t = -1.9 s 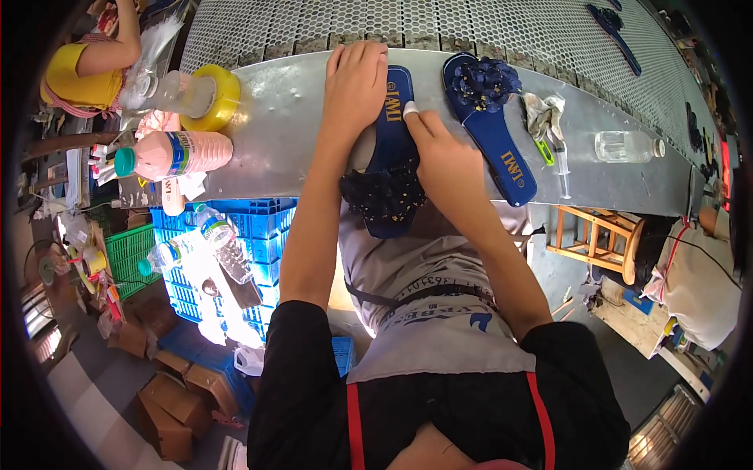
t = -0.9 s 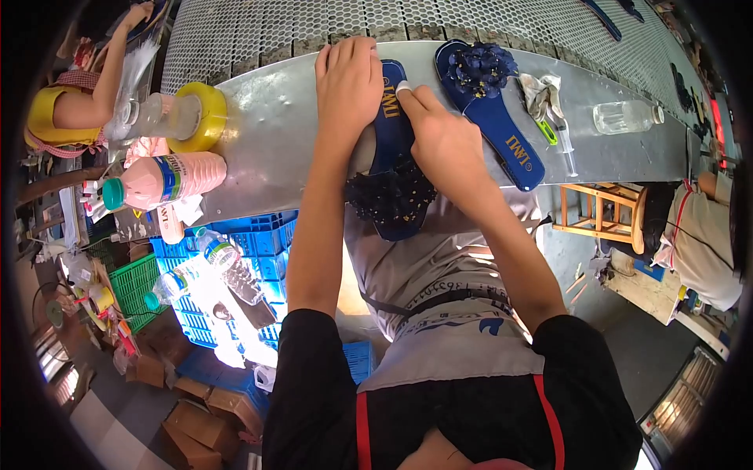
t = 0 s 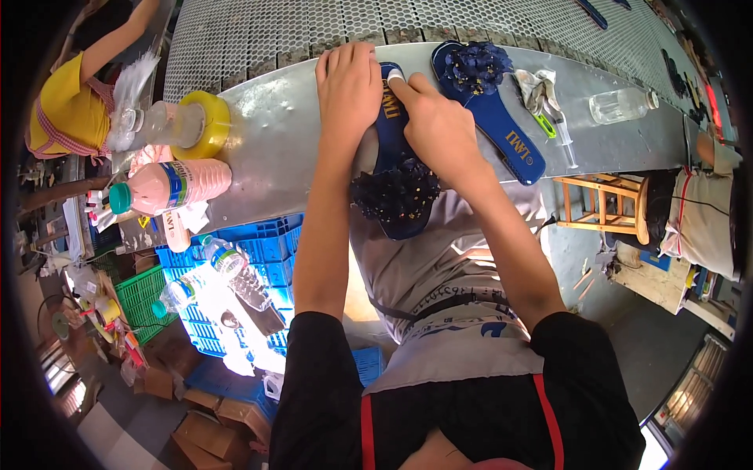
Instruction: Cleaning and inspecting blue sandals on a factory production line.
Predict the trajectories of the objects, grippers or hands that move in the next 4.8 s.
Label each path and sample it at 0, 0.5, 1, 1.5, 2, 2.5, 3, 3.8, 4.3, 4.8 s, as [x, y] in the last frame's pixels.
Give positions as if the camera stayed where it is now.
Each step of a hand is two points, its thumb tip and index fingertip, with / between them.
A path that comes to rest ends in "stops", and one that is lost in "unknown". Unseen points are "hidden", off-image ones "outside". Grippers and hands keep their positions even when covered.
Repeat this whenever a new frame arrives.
blue sandal with flower: [394, 153] [393, 151] [392, 153] [387, 131] [360, 114] [370, 65] outside stops
blue sandal with flower: [487, 109] [487, 109] [487, 109] [487, 109] [487, 109] [487, 109] [499, 119] [485, 117] stops
small white wiping cloth: [395, 75] [399, 80] [496, 198] [484, 218] [500, 212] [507, 211] [545, 205] [649, 118] [639, 95] [637, 127]
left hand: [372, 59]/[372, 51] [371, 57]/[369, 50] [316, 116]/[325, 102] [394, 176]/[384, 130] [360, 171]/[336, 121] [390, 94]/[359, 44] [475, 84]/[475, 58] [455, 96]/[466, 62] [453, 105]/[466, 68] [458, 94]/[474, 60]
right hand: [416, 119]/[400, 86] [419, 117]/[404, 89] [501, 217]/[492, 196] [487, 232]/[478, 211] [503, 225]/[495, 209] [508, 223]/[502, 207] [539, 218]/[543, 197] [643, 109]/[643, 109] [637, 95]/[641, 90] [619, 124]/[632, 113]

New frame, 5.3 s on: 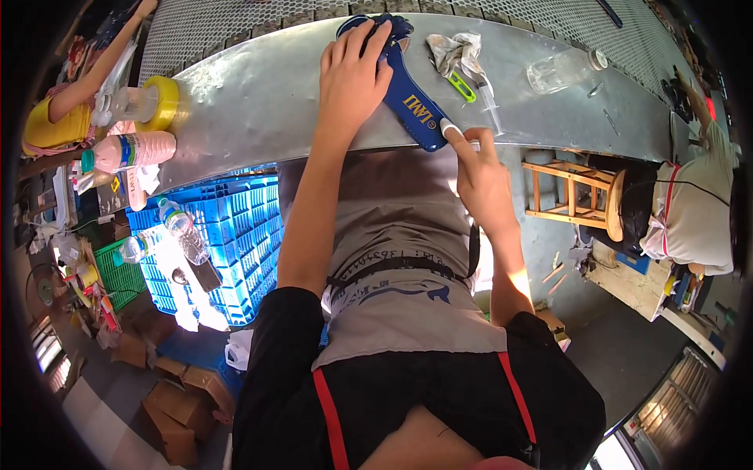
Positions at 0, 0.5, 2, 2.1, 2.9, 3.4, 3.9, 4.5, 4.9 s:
blue sandal with flower: [401, 86] [400, 86] [407, 100] [407, 98] [408, 103] [410, 104] [408, 104] [411, 96] [408, 93]
small white wiping cloth: [448, 127] [444, 126] [442, 147] [431, 140] [438, 140] [431, 144] [427, 132] [472, 141] [460, 125]
right hand: [466, 162]/[450, 131] [456, 172]/[444, 135] [480, 178]/[444, 149] [470, 171]/[435, 144] [488, 157]/[444, 142] [481, 159]/[436, 145] [480, 161]/[433, 138] [496, 181]/[470, 147] [478, 170]/[460, 129]

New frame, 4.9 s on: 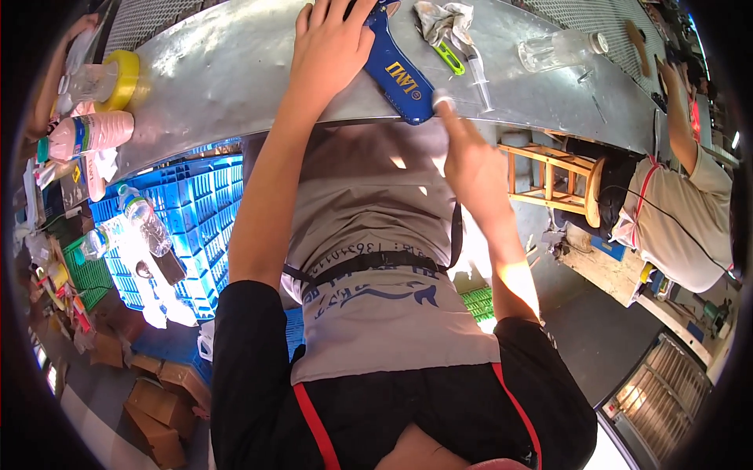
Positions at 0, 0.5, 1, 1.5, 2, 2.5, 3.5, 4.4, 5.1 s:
blue sandal with flower: [387, 59] [379, 52] [381, 54] [373, 45] [383, 62] [382, 59] [387, 63] [381, 59] [374, 53]
small white wiping cloth: [441, 98] [443, 113] [382, 141] [357, 125] [322, 242] [405, 134] [419, 120] [430, 99] [370, 191]
left hand: [364, 30]/outside [358, 26]/outside [358, 27]/outside [358, 26]/outside [362, 29]/outside [357, 30]/outside [358, 32]/outside [364, 29]/outside [344, 33]/outside
right hand: [459, 146]/[441, 101] [449, 129]/[442, 106] [385, 153]/[376, 137] [362, 128]/[356, 130] [329, 254]/[327, 260] [404, 155]/[406, 124] [425, 154]/[417, 118] [444, 138]/[433, 106] [376, 202]/[368, 187]

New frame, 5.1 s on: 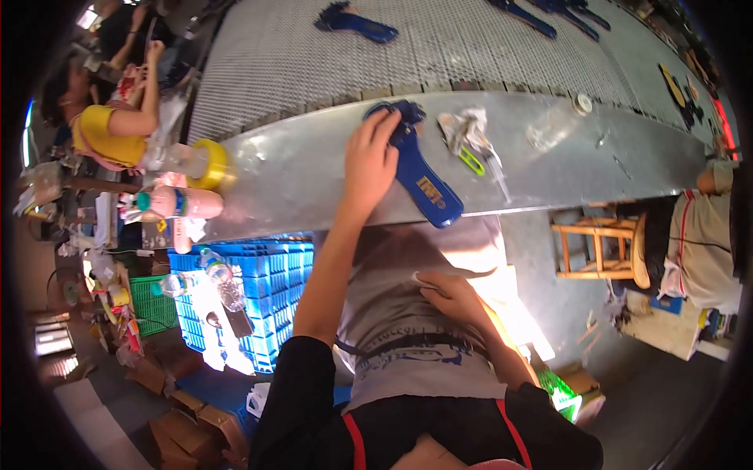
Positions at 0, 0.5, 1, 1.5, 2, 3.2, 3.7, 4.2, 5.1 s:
blue sandal with flower: [412, 164] [338, 62] [302, 70] stops
small white wiping cloth: [420, 278] [450, 270] [598, 130] [588, 106] [584, 113] [630, 169] [586, 239] [547, 285] [458, 82]
small clear bottle: [557, 122] [557, 122] [557, 122] [552, 125] [555, 129] [574, 137] stops
left hand: [390, 147]/[396, 114] [303, 64]/[289, 48] [322, 103]/[316, 91] [329, 100]/[325, 97] [328, 103]/[328, 102] [339, 104]/[339, 103] [330, 107]/[328, 104] [326, 117]/[325, 112] [339, 105]/[335, 104]
right hand: [425, 288]/[418, 275] [455, 271]/[446, 271] [592, 136]/[595, 125] [579, 108]/[594, 100] [569, 116]/[582, 110] [624, 168]/[628, 166] [546, 345]/[550, 340] [548, 277]/[546, 273] [446, 83]/[448, 83]

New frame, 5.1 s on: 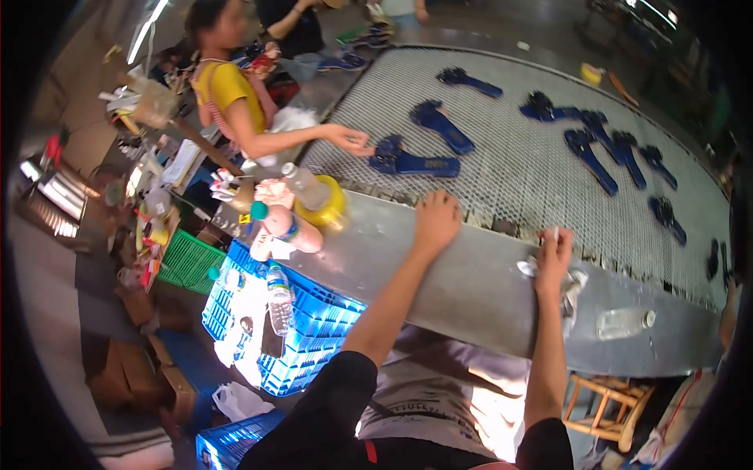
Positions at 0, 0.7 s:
small white wiping cloth: [554, 234] [533, 168]
left hand: [452, 210]/[448, 207] [462, 215]/[465, 210]
right hand: [545, 232]/[546, 232] [524, 166]/[529, 167]

